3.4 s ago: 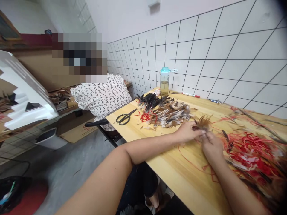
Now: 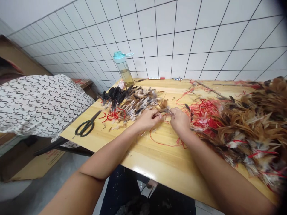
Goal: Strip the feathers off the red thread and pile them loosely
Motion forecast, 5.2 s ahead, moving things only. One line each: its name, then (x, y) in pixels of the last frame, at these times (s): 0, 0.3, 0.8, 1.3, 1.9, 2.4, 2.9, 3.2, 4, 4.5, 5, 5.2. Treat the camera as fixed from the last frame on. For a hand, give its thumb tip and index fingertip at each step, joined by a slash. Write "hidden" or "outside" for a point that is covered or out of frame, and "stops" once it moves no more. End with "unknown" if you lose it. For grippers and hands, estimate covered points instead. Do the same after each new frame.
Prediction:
brown feather bundle with red thread: (163, 107) (165, 114) (158, 107) (165, 117) (160, 108) stops
left hand: (161, 117)/(159, 120) (164, 116)/(163, 119) (160, 115)/(160, 116) (164, 117)/(162, 120) (159, 114)/(158, 117) (160, 116)/(161, 118) (160, 115)/(158, 118) (160, 113)/(159, 115) (160, 116)/(162, 116) (161, 117)/(163, 117) (162, 114)/(160, 115) (162, 113)/(159, 114)
right hand: (172, 114)/(168, 114) (167, 117)/(166, 119) (164, 113)/(164, 119) (168, 117)/(166, 119) (159, 116)/(162, 121) (160, 119)/(165, 120) (159, 116)/(163, 118) (158, 118)/(161, 118) (158, 120)/(162, 121) (157, 118)/(163, 123) (158, 115)/(164, 125) (158, 115)/(163, 124)

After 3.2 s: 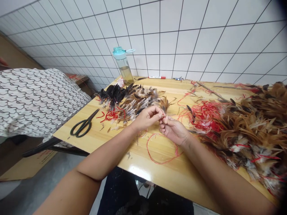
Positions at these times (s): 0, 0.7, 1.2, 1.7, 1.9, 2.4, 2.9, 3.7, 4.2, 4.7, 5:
brown feather bundle with red thread: (164, 108) (163, 109) (163, 110) (165, 109) (165, 109) (164, 108) (163, 107) (161, 112) (162, 118) stops
left hand: (164, 115)/(162, 117) (163, 118)/(165, 118) (164, 119)/(166, 119) (165, 116)/(163, 117) (165, 115)/(162, 116) (165, 115)/(163, 113) (163, 113)/(162, 113) (160, 116)/(160, 114) (163, 121)/(162, 118) (160, 119)/(164, 119) (160, 118)/(164, 119)
right hand: (161, 119)/(164, 120) (160, 122)/(164, 123) (160, 120)/(165, 125) (161, 117)/(167, 127) (161, 117)/(166, 126) (162, 115)/(164, 122) (161, 118)/(161, 122) (161, 116)/(164, 119) (164, 119)/(162, 118) stops

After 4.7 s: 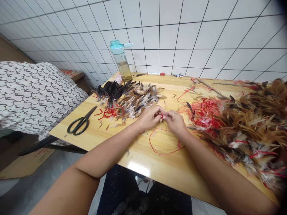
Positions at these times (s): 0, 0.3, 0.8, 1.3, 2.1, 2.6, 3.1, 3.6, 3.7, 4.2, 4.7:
brown feather bundle with red thread: (162, 115) (162, 115) (162, 115) (161, 111) (161, 112) (161, 111) (161, 112) (163, 112) (163, 109) (164, 106) (164, 107)
left hand: (160, 116)/(164, 116) (160, 115)/(164, 117) (161, 115)/(162, 114) (158, 113)/(157, 112) (158, 114)/(157, 112) (160, 111)/(156, 110) (157, 111)/(155, 110) (160, 112)/(159, 113) (160, 112)/(160, 113) (162, 112)/(161, 112) (165, 114)/(161, 114)

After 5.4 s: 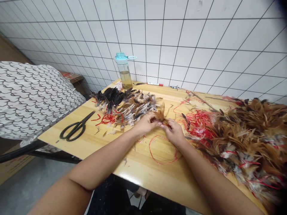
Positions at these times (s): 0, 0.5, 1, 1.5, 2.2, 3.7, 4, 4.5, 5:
brown feather bundle with red thread: (161, 116) (158, 118) (166, 113) (261, 130) (261, 176) (273, 177) (278, 175) hidden hidden
left hand: (164, 124)/(162, 121) (164, 124)/(161, 122) (159, 120)/(159, 118) (154, 118)/(155, 116) (152, 117)/(153, 115) (133, 138)/(134, 132) (130, 140)/(131, 137) (132, 142)/(134, 140) (143, 121)/(147, 121)
right hand: (161, 125)/(160, 125) (162, 125)/(160, 127) (168, 120)/(165, 122) (267, 140)/(257, 141) (254, 181)/(262, 181) (256, 179)/(250, 174) (254, 178)/(261, 173) (197, 149)/(198, 139) (164, 124)/(162, 115)

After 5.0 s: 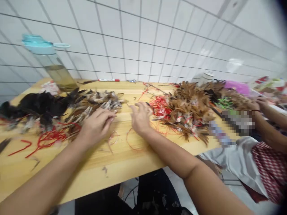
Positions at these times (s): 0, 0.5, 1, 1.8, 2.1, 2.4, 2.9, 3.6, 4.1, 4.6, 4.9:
small tuft of brown-white feathers: hidden hidden hidden (104, 116) (105, 116) (105, 120) (108, 111) stops
left hand: (111, 118)/(115, 116) (90, 112)/(93, 112) (97, 112)/(96, 110) (97, 112)/(99, 112) (97, 111)/(100, 112) (101, 116)/(104, 116) (101, 113)/(104, 113) (107, 116)/(108, 118) (94, 111)/(96, 111) (86, 113)/(88, 114) (87, 112)/(87, 111)
right hand: (133, 115)/(129, 107) (133, 115)/(132, 114) (127, 120)/(127, 121) (103, 119)/(109, 124) (104, 115)/(105, 124) (101, 122)/(103, 126) (107, 114)/(110, 117) (107, 113)/(108, 112) (106, 114)/(110, 115) (106, 114)/(109, 116) (106, 114)/(109, 117)

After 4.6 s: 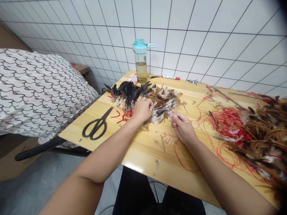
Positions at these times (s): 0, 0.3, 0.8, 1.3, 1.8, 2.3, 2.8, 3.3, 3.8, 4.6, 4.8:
small tuft of brown-white feathers: (173, 112) (172, 113) (173, 113) (175, 112) (176, 112) (176, 113) (169, 117) (172, 116) (168, 116) stops
left hand: (152, 106)/(152, 107) (153, 106)/(153, 105) (159, 106)/(160, 107) (160, 111)/(162, 112) (164, 117)/(166, 114) (166, 112)/(165, 114) (169, 116)/(168, 116) (170, 116)/(169, 116) (167, 112)/(166, 113) (169, 115)/(165, 119) (171, 115)/(168, 116)
right hand: (172, 116)/(172, 117) (172, 115)/(171, 118) (174, 114)/(171, 118) (175, 113)/(172, 118) (177, 112)/(174, 118) (176, 113)/(173, 118) (167, 120)/(168, 123) (170, 118)/(169, 121) (167, 119)/(167, 122) stops

